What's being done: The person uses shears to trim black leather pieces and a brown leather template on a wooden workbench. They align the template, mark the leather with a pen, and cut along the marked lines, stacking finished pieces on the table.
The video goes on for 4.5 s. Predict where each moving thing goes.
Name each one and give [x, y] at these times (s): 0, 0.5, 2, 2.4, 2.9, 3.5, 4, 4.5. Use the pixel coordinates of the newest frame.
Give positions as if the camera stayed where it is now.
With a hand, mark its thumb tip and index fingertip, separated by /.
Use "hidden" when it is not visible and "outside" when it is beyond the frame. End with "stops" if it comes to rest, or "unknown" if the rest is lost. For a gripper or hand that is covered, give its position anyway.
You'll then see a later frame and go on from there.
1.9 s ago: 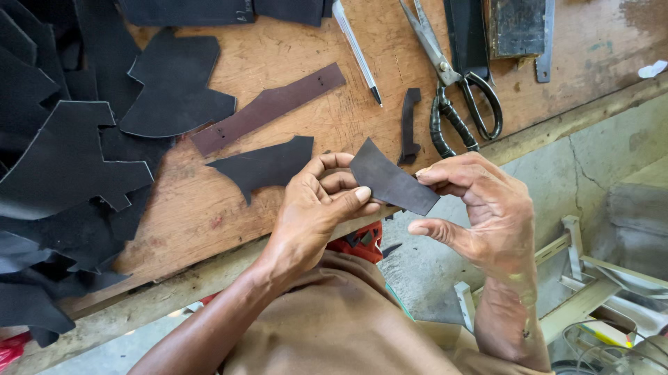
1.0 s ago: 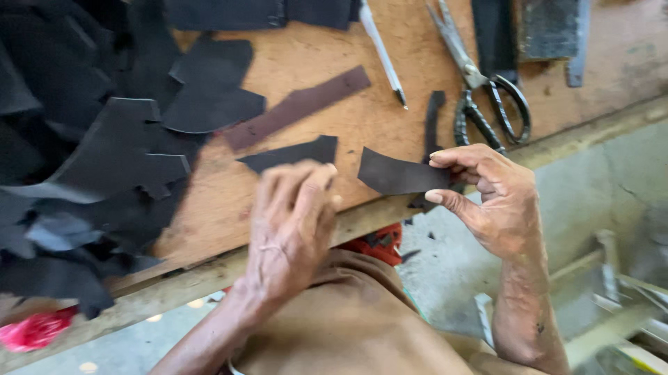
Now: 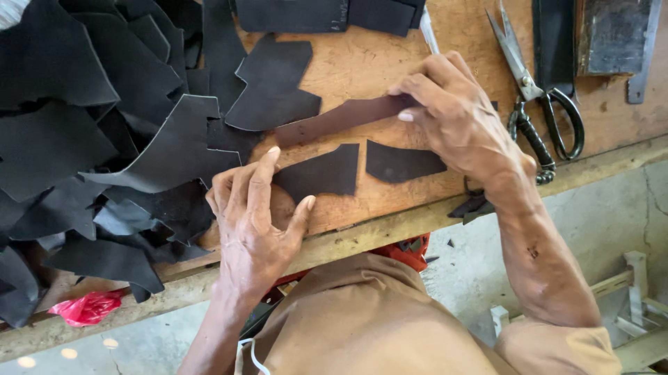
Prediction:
small curved black leather piece: [403, 162] [403, 162] [397, 155] [399, 152] [417, 156] [416, 157] [416, 159] [407, 185]
pointed black leather piece: [316, 175] [267, 158] stops
brown leather template strip: [347, 116] [363, 156] [380, 166] [376, 165] [372, 157] stops
left hand: [308, 205]/[271, 150] [343, 208]/[319, 154] [379, 169]/[368, 150] [378, 185]/[378, 148] [378, 179]/[388, 146] [379, 182]/[386, 148] [384, 181]/[391, 146] [394, 204]/[404, 167]
right hand: [407, 112]/[397, 89] [418, 153]/[407, 132] [453, 174]/[442, 163] [451, 173]/[441, 161] [446, 172]/[434, 164] [445, 175]/[433, 164] [437, 181]/[432, 166] [459, 196]/[461, 176]

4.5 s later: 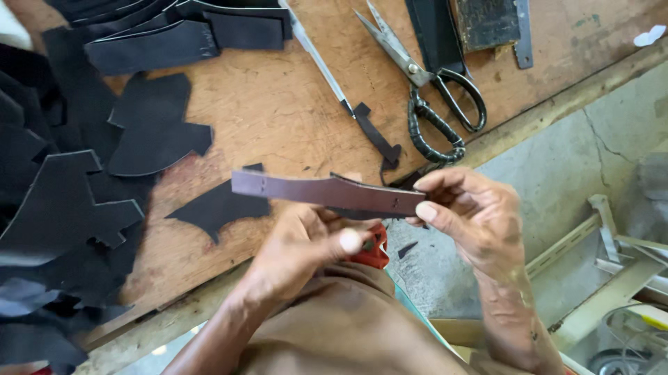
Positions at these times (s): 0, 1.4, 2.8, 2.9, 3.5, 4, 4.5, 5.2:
small curved black leather piece: [365, 213] [365, 207] [361, 208] [359, 210] [335, 226] [331, 236] [310, 233] [303, 235]
brown leather template strip: [329, 193] [318, 179] [321, 180] [322, 176] [334, 159] [340, 160] [332, 152] [326, 148]
black-handled metal shears: [419, 76] [419, 76] [419, 76] [419, 76] [419, 76] [419, 76] [454, 84] [443, 250]
left hand: [356, 234]/[363, 190] [329, 188]/[329, 185] [337, 196]/[338, 186] [337, 193]/[336, 180] [341, 193]/[340, 166] [346, 193]/[347, 170] [334, 187]/[339, 162] [324, 186]/[322, 146]
right hand: [425, 207]/[423, 185] [429, 221]/[422, 181] [414, 207]/[416, 186] [411, 212]/[412, 191] [369, 251]/[377, 234] [456, 145]/[490, 105] [458, 139]/[497, 99] [419, 277]/[426, 267]

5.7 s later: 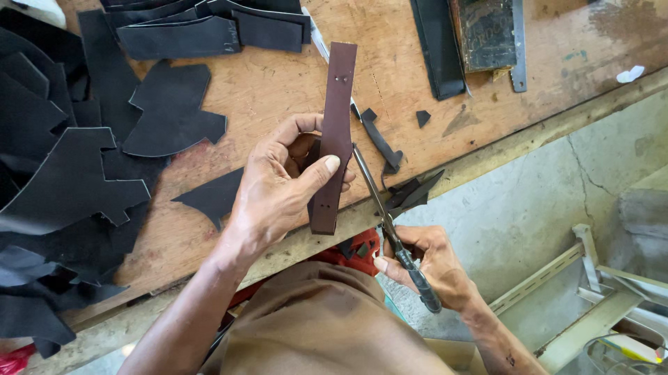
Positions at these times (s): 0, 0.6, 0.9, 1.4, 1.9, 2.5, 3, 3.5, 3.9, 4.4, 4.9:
small curved black leather piece: [312, 203] [318, 203] [318, 203] [328, 192] [330, 187] [323, 178] [324, 170] [318, 175] stops
pointed black leather piece: [213, 196] [213, 196] [213, 196] [213, 196] [213, 196] [213, 196] [237, 174] [239, 169] [244, 169] [248, 174] [247, 178]
brown leather template strip: [335, 139] [334, 136] [335, 135] [329, 134] [327, 132] [356, 92] stops
black-handled metal shears: [388, 224] [385, 224] [386, 226] [440, 135] [430, 84] stops
left hand: [338, 157]/[337, 129] [336, 157]/[335, 127] [337, 157]/[337, 129] [338, 156]/[332, 130] [338, 162]/[321, 128] [313, 162]/[293, 137] [258, 215]/[226, 155] [258, 206]/[222, 158] [259, 201]/[224, 157] [258, 201]/[224, 156] [257, 207]/[214, 158]
right hand: [378, 262]/[396, 269] [373, 260]/[389, 267] [373, 257]/[391, 263] [417, 181]/[451, 172] [352, 194]/[363, 168] [325, 215]/[333, 155] [342, 191]/[326, 153] [334, 197]/[317, 159] [333, 200]/[317, 162] [332, 198]/[316, 162] [338, 201]/[324, 146]

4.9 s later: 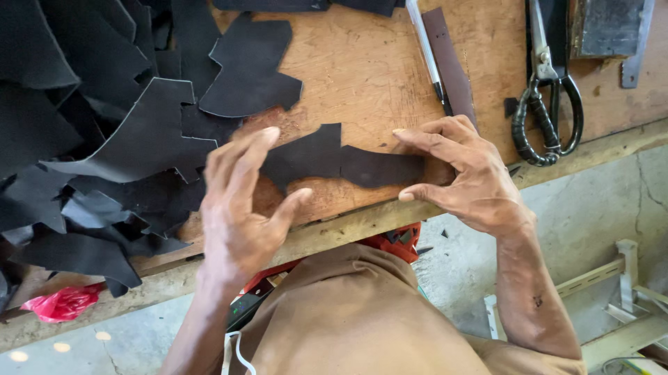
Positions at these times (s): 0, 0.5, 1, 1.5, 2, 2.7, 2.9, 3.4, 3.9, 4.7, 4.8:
pointed black leather piece: [303, 158] [302, 152] [305, 152] [307, 154] [216, 92] [379, 63] [397, 76] [427, 101] [427, 101] [411, 94] [410, 93]
black-handled metal shears: [544, 71] [544, 71] [544, 71] [544, 71] [574, 49] [613, 176] [468, 225] [434, 214] [432, 210] stops
left hand: [307, 193]/[270, 131] [300, 182]/[259, 130] [303, 182]/[274, 141] [304, 182]/[278, 143] [192, 128]/[181, 114] [368, 85]/[361, 78] [398, 123]/[383, 88] [419, 155]/[414, 106] [418, 146]/[415, 110] [408, 135]/[409, 107] [407, 135]/[405, 106]
right hand: [398, 201]/[397, 134] [383, 193]/[381, 148] [384, 191]/[379, 149] [385, 194]/[379, 152] [552, 99]/[581, 73] [549, 226]/[543, 227] [440, 307]/[444, 270] [412, 288]/[419, 255] [412, 278]/[414, 249] [406, 264]/[415, 261] [406, 264]/[420, 267]

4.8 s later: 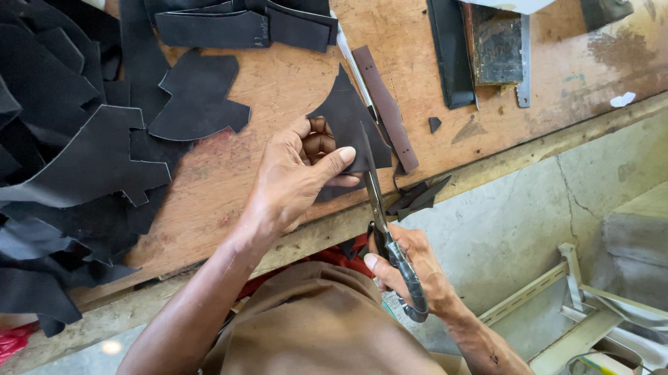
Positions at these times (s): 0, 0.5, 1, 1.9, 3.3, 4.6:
pointed black leather piece: [348, 123] [350, 121] [359, 129] [357, 131] [341, 178] [345, 117]
black-handled metal shears: [380, 219] [383, 220] [384, 212] [379, 205] [389, 230] [395, 222]
left hand: [350, 150]/[346, 132] [347, 142]/[344, 133] [358, 148]/[364, 143] [358, 142]/[367, 130] [349, 177]/[358, 172] [336, 135]/[328, 124]
right hand: [368, 258]/[380, 261] [369, 259]/[380, 266] [370, 251]/[362, 222] [362, 242]/[365, 237] [376, 282]/[386, 263] [374, 267]/[380, 257]

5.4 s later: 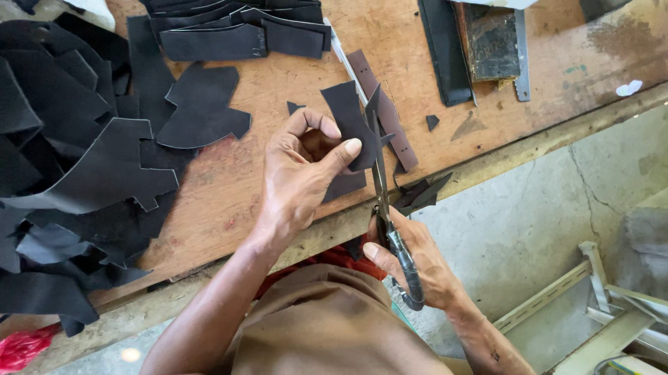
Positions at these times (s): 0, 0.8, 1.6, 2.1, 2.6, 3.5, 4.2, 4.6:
small curved black leather piece: [344, 184] [344, 184] [348, 164] [356, 153] [352, 156] [349, 152] [361, 156] [350, 165]
pointed black leather piece: [351, 125] [240, 177] [221, 194] stops
black-handled metal shears: [383, 208] [444, 158] [476, 201] [388, 240] [386, 238] [382, 231] [380, 221] [388, 218]
left hand: [355, 143]/[336, 138] [220, 177]/[229, 165] [331, 177]/[334, 164] [343, 173]/[330, 143] [352, 181]/[346, 153] [354, 183]/[350, 153] [360, 194]/[355, 160] [353, 193]/[346, 158]
right hand: [369, 247]/[378, 239] [427, 190]/[443, 188] [449, 239]/[436, 232] [373, 285]/[378, 268] [370, 285]/[377, 274] [367, 270]/[371, 252] [367, 256]/[362, 241] [364, 234]/[383, 225]

